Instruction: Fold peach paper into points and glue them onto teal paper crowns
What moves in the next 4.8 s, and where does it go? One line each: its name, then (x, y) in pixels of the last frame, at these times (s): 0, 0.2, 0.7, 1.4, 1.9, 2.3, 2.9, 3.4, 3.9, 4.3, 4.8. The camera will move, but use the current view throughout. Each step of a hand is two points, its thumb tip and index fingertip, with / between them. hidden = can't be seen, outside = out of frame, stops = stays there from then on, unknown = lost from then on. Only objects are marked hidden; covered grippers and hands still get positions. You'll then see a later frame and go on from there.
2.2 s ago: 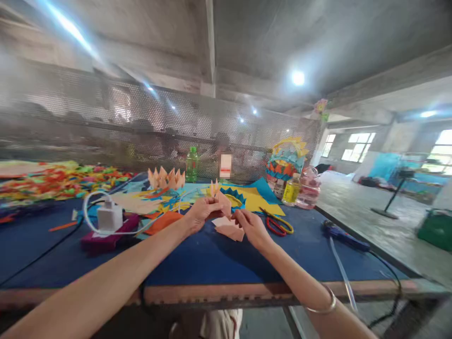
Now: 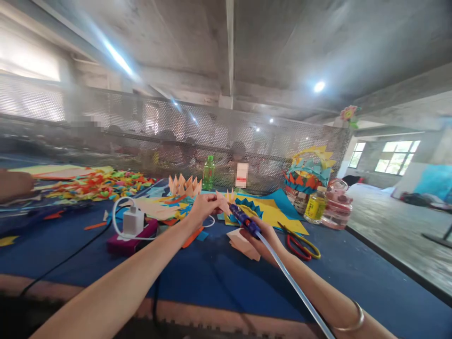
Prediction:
blue hot glue gun: (245, 219) (245, 224) (245, 226) (245, 226) (244, 226) (244, 226) (244, 227) (334, 246) (361, 265) (377, 274) (377, 274)
teal paper crown: (246, 208) (246, 208) (246, 208) (246, 208) (246, 208) (246, 208) (246, 208) (246, 208) (246, 208) (244, 212) (250, 218)
folded peach paper point: (223, 203) (224, 203) (223, 202) (223, 201) (224, 202) (220, 198) (217, 194) (221, 196) (220, 194) (220, 193) (215, 184)
right hand: (241, 229)/(245, 230) (241, 234)/(249, 238) (242, 235)/(253, 240) (242, 235)/(255, 241) (243, 236)/(254, 241) (244, 236)/(254, 242) (243, 237)/(252, 242) (332, 257)/(326, 244) (356, 256)/(356, 253) (252, 223)/(253, 213) (253, 238)/(250, 238)

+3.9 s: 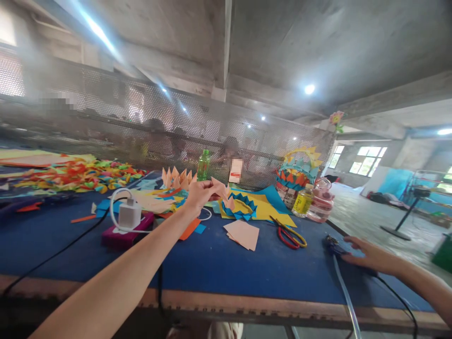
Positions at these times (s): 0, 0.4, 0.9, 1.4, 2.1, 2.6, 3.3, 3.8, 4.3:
blue hot glue gun: (339, 250) (350, 257) stops
teal paper crown: (238, 205) (237, 206) (245, 213) (256, 288) (263, 305) outside outside outside outside
folded peach paper point: (219, 187) (219, 186) (217, 177) (230, 268) (218, 270) outside outside outside outside
left hand: (220, 184)/(221, 187) (220, 180)/(220, 183) (218, 172)/(216, 177) (230, 263)/(230, 267) (196, 269)/(211, 268) outside outside outside outside
right hand: (336, 244)/(335, 241) (247, 216)/(248, 207) (251, 229)/(247, 230) outside/(243, 328) outside outside outside outside outside

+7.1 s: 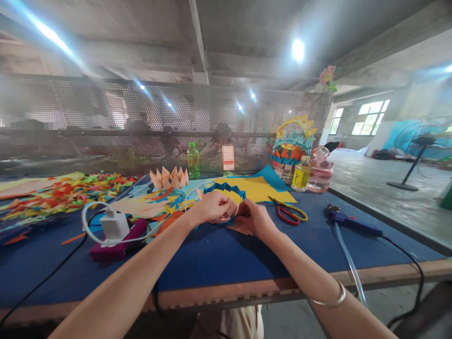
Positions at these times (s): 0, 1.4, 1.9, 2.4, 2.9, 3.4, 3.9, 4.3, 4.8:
teal paper crown: (225, 199) (225, 201) (225, 201) (224, 201) (227, 203) (233, 192) (230, 192) stops
folded peach paper point: hidden hidden hidden hidden (238, 201) (248, 190) (244, 189) stops
left hand: (235, 207)/(230, 209) (229, 211)/(224, 214) (231, 210)/(226, 215) (233, 211)/(228, 216) (228, 180)/(228, 184) (239, 199)/(239, 202) unknown
right hand: (236, 217)/(240, 216) (234, 218)/(238, 220) (235, 219)/(240, 222) (233, 218)/(237, 222) (237, 213)/(238, 215) (241, 200)/(243, 204) (238, 198)/(239, 202) (239, 198)/(241, 205) (235, 205)/(238, 205)

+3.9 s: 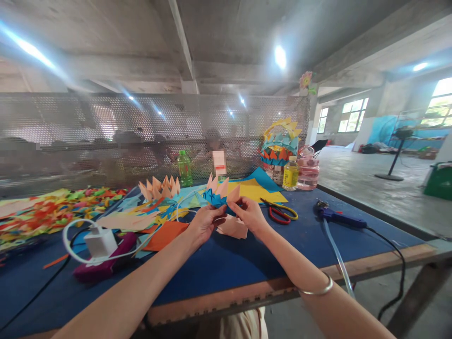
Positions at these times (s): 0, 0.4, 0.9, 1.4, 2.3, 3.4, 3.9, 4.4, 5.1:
teal paper crown: (220, 198) (220, 198) (220, 197) (224, 197) (225, 196) (233, 191) (236, 193) (238, 197) (235, 198)
folded peach paper point: (234, 194) (234, 196) (232, 195) (234, 194) (233, 192) (234, 193) (245, 193) (244, 199) hidden
peach paper square: (233, 227) (233, 227) (233, 227) (233, 227) (230, 225) (216, 215) (217, 216) (217, 218) (222, 237)
right hand: (228, 204)/(230, 207) (228, 203)/(232, 210) (226, 210)/(229, 210) (228, 208)/(231, 209) (230, 203)/(232, 206) (243, 198)/(241, 193) (245, 197)/(246, 194) (249, 197)/(249, 195) (232, 193)/(239, 186)

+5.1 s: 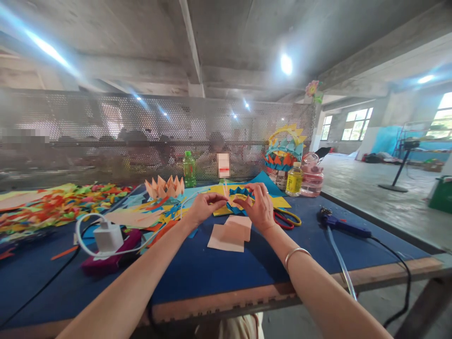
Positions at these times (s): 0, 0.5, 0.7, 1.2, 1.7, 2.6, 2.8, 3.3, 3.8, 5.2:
left hand: (227, 203)/(228, 203) (234, 209)/(234, 208) (231, 209)/(231, 211) (230, 206)/(228, 208) (227, 197)/(227, 204) (250, 230)/(243, 241) (242, 210)/(239, 213) (238, 206)/(237, 202) (238, 207)/(231, 207) (234, 205)/(226, 204)
right hand: (238, 195)/(244, 189) (233, 201)/(235, 194) (230, 202)/(233, 195) (228, 206)/(231, 197) (238, 195)/(238, 194) (241, 193)/(242, 192) (239, 194)/(242, 191) (235, 199)/(237, 194) (234, 201)/(236, 195) (255, 195)/(252, 190)

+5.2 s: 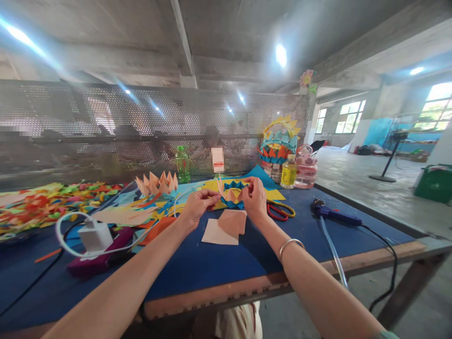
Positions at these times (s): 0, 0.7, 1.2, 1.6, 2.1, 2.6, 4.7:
teal paper crown: (234, 193) (233, 193) (231, 193) (234, 193) (236, 195) hidden (222, 196)
left hand: (226, 199)/(219, 198) (247, 220)/(244, 226) (257, 223)/(243, 239) (239, 209)/(238, 216) (190, 181)/(189, 181) (207, 190)/(205, 188) (206, 191)/(208, 193)
right hand: (248, 189)/(245, 183) (242, 188)/(241, 184) (238, 190)/(234, 185) (250, 186)/(247, 180) (248, 191)/(252, 189) unknown

